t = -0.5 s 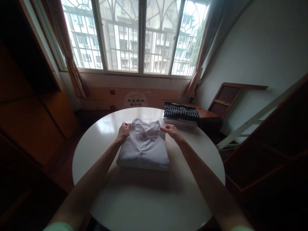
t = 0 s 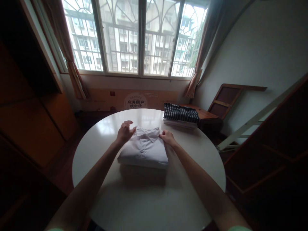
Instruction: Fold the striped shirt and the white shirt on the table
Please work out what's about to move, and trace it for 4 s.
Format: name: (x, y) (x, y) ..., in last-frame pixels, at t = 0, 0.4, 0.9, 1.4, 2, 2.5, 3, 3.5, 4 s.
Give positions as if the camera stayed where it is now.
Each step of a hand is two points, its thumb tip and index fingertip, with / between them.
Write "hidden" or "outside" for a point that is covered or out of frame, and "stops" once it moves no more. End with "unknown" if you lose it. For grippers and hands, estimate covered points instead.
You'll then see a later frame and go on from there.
white collared shirt: (144, 148) (143, 149) (148, 143) (147, 142) (145, 152) (150, 155) stops
left hand: (137, 130)/(135, 126) (158, 157)/(157, 147) (144, 149)/(145, 143) (142, 159)/(144, 147) (141, 153)/(140, 143) (142, 130)/(138, 136) (139, 127)/(139, 127) (141, 131)/(140, 135) (138, 131)/(138, 132)
right hand: (159, 135)/(161, 136) (161, 135)/(161, 136) (169, 152)/(172, 156) (155, 146)/(152, 139) (157, 146)/(156, 142) (162, 132)/(165, 136) (165, 131)/(167, 127) (165, 134)/(165, 135) (165, 134)/(167, 137)

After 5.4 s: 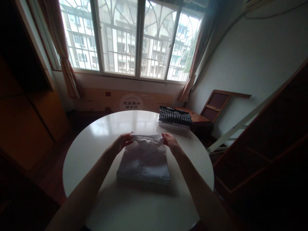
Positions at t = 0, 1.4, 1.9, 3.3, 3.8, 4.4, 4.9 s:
right hand: (160, 133)/(162, 137) (160, 136)/(161, 137) (163, 137)/(161, 137) (165, 134)/(165, 133) (154, 140)/(157, 138) (166, 140)/(163, 139) (156, 139)/(156, 139)

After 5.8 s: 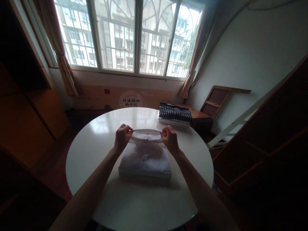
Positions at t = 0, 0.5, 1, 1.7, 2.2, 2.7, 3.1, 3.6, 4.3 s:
left hand: (132, 130)/(132, 131) (132, 130)/(131, 132) (130, 127)/(128, 132) (137, 128)/(139, 127) (138, 133)/(136, 133) (136, 130)/(134, 126) (137, 130)/(134, 134) (136, 131)/(134, 134) (157, 135)/(156, 138)
right hand: (163, 133)/(163, 133) (158, 133)/(159, 132) (143, 143)/(143, 145) (145, 141)/(143, 142) (145, 141)/(143, 143) (168, 129)/(166, 128) (162, 135)/(163, 136) unknown

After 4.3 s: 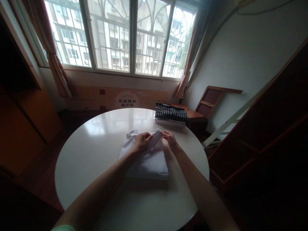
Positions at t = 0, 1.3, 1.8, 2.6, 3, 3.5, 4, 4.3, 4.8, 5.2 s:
white collared shirt: (145, 155) (142, 154) (142, 154) (142, 154) (142, 154) (142, 152) stops
left hand: (153, 136)/(153, 139) (129, 136)/(129, 134) (129, 134)/(130, 135) (131, 131)/(131, 132) (133, 136)/(129, 137) (132, 133)/(129, 133) (133, 131)/(132, 130) (133, 130)/(129, 135) (129, 127)/(129, 130) (132, 128)/(129, 132)
right hand: (161, 132)/(160, 135) (161, 138)/(159, 137) (160, 137)/(160, 138) (159, 136)/(160, 137) stops

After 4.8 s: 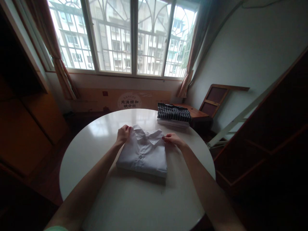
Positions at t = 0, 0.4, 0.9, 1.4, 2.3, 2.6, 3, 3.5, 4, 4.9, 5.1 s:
white collared shirt: (143, 152) (143, 151) (143, 151) (145, 151) (144, 151) (139, 162) (138, 163) (138, 163) (138, 163) (141, 143) (141, 143)
left hand: (131, 128)/(131, 131) (134, 129)/(131, 133) (134, 129)/(133, 134) (133, 130)/(133, 132) (134, 133)/(136, 132) (136, 130)/(137, 132) (146, 135)/(144, 136) (143, 133)/(141, 134) (141, 129)/(140, 134) (137, 138)/(134, 132) (135, 139)/(133, 133)

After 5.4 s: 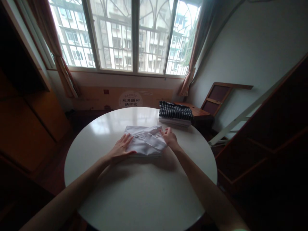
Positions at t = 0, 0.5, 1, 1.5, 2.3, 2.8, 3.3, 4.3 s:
left hand: (135, 151)/(133, 137) (135, 155)/(133, 139) (130, 154)/(131, 140) (143, 149)/(143, 140) (136, 128)/(137, 125) (135, 130)/(132, 126) (133, 131)/(133, 127) (143, 160)/(141, 138)
right hand: (159, 130)/(162, 131) (145, 146)/(143, 138) (144, 155)/(143, 139) (143, 145)/(142, 138) (143, 130)/(145, 125) (143, 131)/(153, 127) (153, 131)/(153, 127) (159, 136)/(157, 137)

